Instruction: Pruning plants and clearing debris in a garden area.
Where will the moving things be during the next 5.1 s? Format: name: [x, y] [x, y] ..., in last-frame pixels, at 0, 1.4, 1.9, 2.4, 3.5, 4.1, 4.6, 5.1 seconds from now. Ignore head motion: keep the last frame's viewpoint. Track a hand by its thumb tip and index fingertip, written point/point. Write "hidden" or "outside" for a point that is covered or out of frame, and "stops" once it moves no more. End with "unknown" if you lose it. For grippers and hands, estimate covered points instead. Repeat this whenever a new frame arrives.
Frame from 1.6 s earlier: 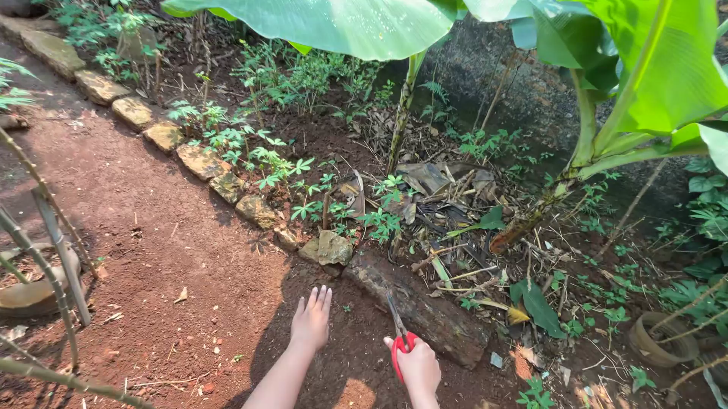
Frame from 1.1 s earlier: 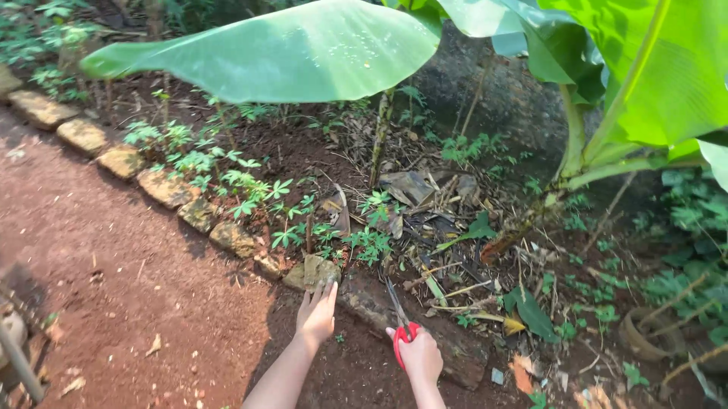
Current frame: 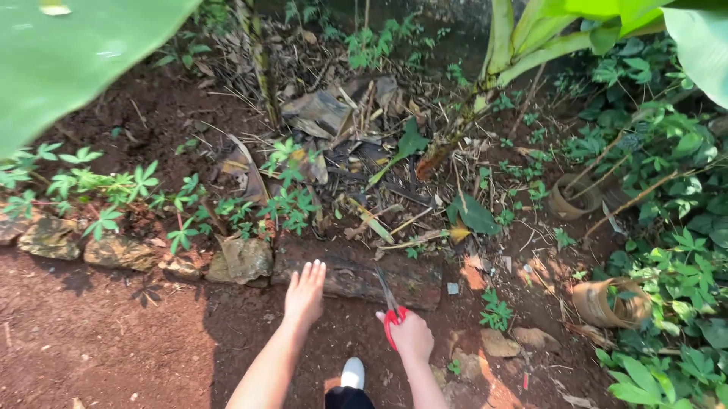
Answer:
red-handled scissors: [392, 309] [414, 265] [399, 238] [388, 235] [372, 230] [365, 236] [363, 231] [373, 231]
small bunch of withered leaves and twigs: hidden hidden hidden hidden [341, 221] [339, 221] [335, 218] [327, 215]
left hand: [313, 295]/[321, 262] [341, 273]/[341, 247] [336, 250]/[340, 237] [345, 226]/[348, 220] [342, 230]/[341, 226] [341, 230]/[339, 229] [339, 229]/[338, 230] [327, 225]/[328, 219]
right hand: [379, 313]/[397, 319] [401, 273]/[421, 260] [386, 241]/[404, 239] [386, 236]/[390, 235] [373, 229]/[377, 230] [368, 236]/[372, 239] [365, 231]/[370, 232] [374, 231]/[380, 234]

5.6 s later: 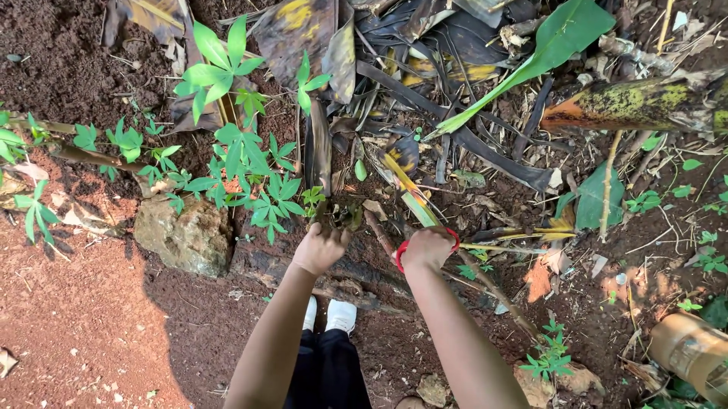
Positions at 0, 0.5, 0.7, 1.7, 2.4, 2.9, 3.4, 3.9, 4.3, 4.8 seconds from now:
red-handled scissors: [421, 239] [422, 230] [418, 232] [398, 230] [399, 235] [410, 247] [418, 247] [336, 262] [333, 280] [392, 266]
small bunch of withered leaves and twigs: [339, 216] [340, 213] [344, 210] [358, 204] [356, 207] [348, 201] [360, 231] [267, 295] [253, 318] [309, 284]
left hand: [334, 240]/[338, 234] [339, 234]/[343, 230] [346, 231]/[348, 227] [364, 220]/[363, 220] [357, 232]/[355, 233] [353, 220]/[359, 203] [363, 248]/[361, 242] [278, 312]/[273, 307] [272, 338]/[260, 330] [320, 299]/[313, 295]
right hand: [416, 245]/[441, 241] [422, 228]/[440, 220] [420, 231]/[436, 223] [402, 232]/[404, 236] [401, 238]/[416, 228] [407, 252]/[408, 257] [395, 259]/[425, 264] [315, 277]/[350, 259] [309, 296]/[343, 271] [368, 280]/[403, 258]

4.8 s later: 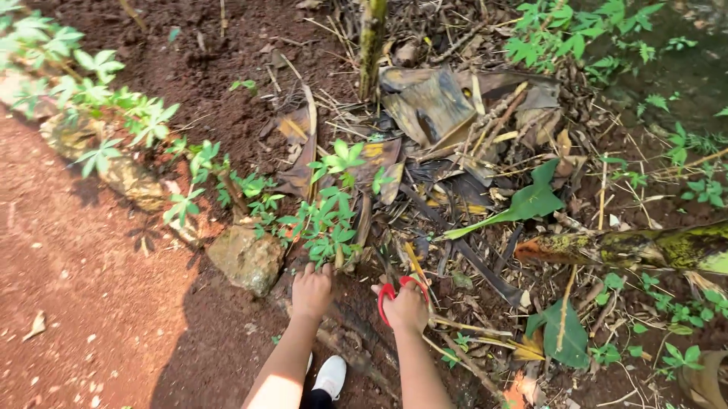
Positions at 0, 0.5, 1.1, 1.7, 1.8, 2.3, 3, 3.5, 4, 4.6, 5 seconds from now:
red-handled scissors: [397, 286] [355, 295] [319, 269] [295, 243] [293, 243] [279, 239] [264, 243] [263, 246] [255, 243] [234, 263] [201, 296]
small bunch of withered leaves and twigs: [326, 264] [292, 280] [247, 282] [245, 263] [245, 260] [238, 259] [235, 267] [231, 280] [235, 271] [212, 305] [194, 346]
left hand: [329, 280]/[325, 274] [297, 295]/[295, 286] [257, 294]/[255, 290] [256, 275]/[253, 269] [258, 273]/[253, 265] [250, 270]/[243, 257] [245, 280]/[241, 273] [239, 291]/[238, 289] [242, 284]/[239, 280] [223, 317]/[216, 311] [211, 349]/[204, 349]
right hand: [373, 286]/[408, 285] [334, 301]/[369, 291] [303, 284]/[334, 259] [287, 253]/[306, 233] [286, 255]/[302, 234] [274, 249]/[290, 232] [260, 253]/[277, 234] [265, 262]/[280, 244] [250, 260]/[269, 236] [238, 276]/[250, 249] [214, 307]/[216, 280]

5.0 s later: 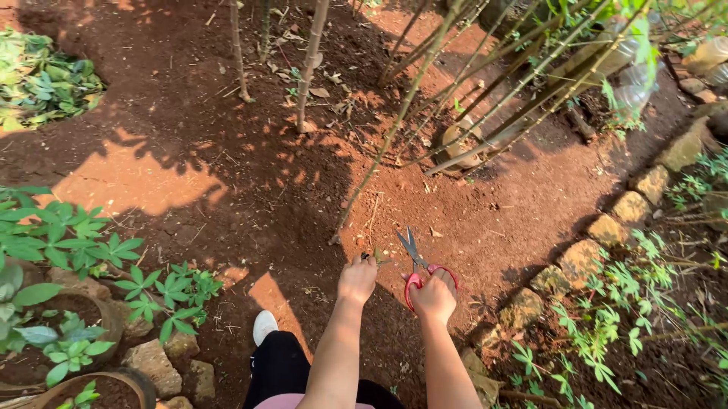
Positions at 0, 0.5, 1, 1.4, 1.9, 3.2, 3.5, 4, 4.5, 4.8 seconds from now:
red-handled scissors: [420, 268] [387, 262] [331, 264] [320, 238] [338, 199] [253, 178] [220, 187] [157, 195] [112, 171] [114, 153]
small bunch of withered leaves and twigs: [372, 257] [334, 265] [273, 268] [256, 255] [250, 234] [178, 231] [141, 245] [87, 244] [67, 201] [68, 172]
left hand: [367, 271]/[368, 265] [330, 282]/[331, 276] [277, 280]/[273, 279] [257, 269]/[254, 266] [252, 247]/[247, 242] [172, 241]/[168, 236] [133, 260]/[130, 252] [79, 257]/[72, 248] [81, 215]/[59, 213] [73, 184]/[75, 181]
right hand: [409, 279]/[433, 281] [383, 277]/[403, 262] [328, 279]/[348, 261] [320, 249]/[335, 232] [343, 212]/[350, 189] [262, 193]/[265, 169] [231, 202]/[238, 176] [169, 211]/[168, 176] [129, 180]/[115, 146] [129, 164]/[128, 135]

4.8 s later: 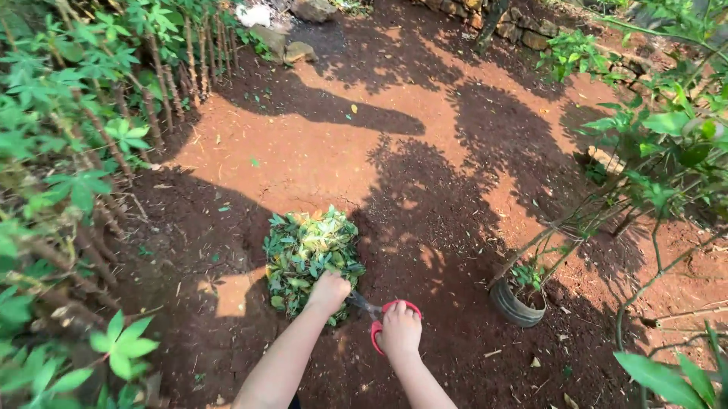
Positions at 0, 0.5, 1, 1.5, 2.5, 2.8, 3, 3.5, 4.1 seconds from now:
red-handled scissors: [379, 312] [389, 273] [413, 246] [425, 224] [464, 206] [460, 211] [454, 211] [434, 189] [421, 126]
small bunch of withered leaves and twigs: [342, 285] [359, 248] [361, 218] hidden hidden hidden hidden hidden hidden
left hand: [336, 295]/[340, 293] [351, 257]/[354, 253] [362, 227]/[362, 224] [377, 214]/[381, 195] [413, 199]/[410, 177] [405, 209]/[400, 187] [397, 215]/[391, 193] [378, 193]/[370, 173] [371, 150]/[358, 137]
right hand: [379, 328]/[398, 310] [384, 287]/[408, 272] [409, 253]/[428, 246] [422, 234]/[439, 225] [462, 216]/[480, 206] [460, 222]/[474, 213] [453, 220]/[467, 213] [434, 200]/[447, 190] [423, 134]/[429, 121]

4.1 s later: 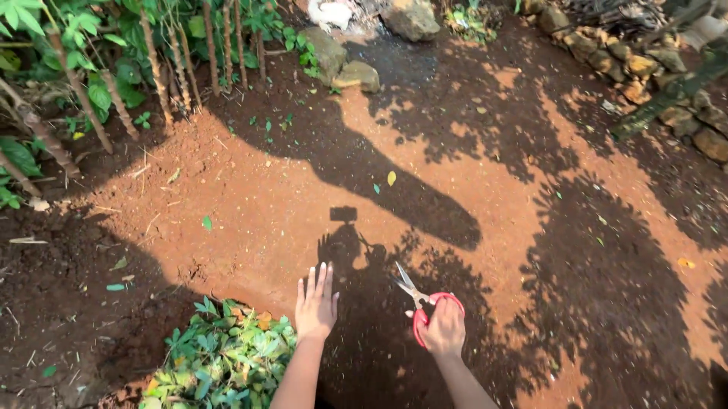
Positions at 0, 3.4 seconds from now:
red-handled scissors: [420, 299] [356, 64]
left hand: [335, 292]/[326, 265] [307, 44]/[297, 28]
right hand: [418, 313]/[435, 300] [362, 78]/[372, 67]

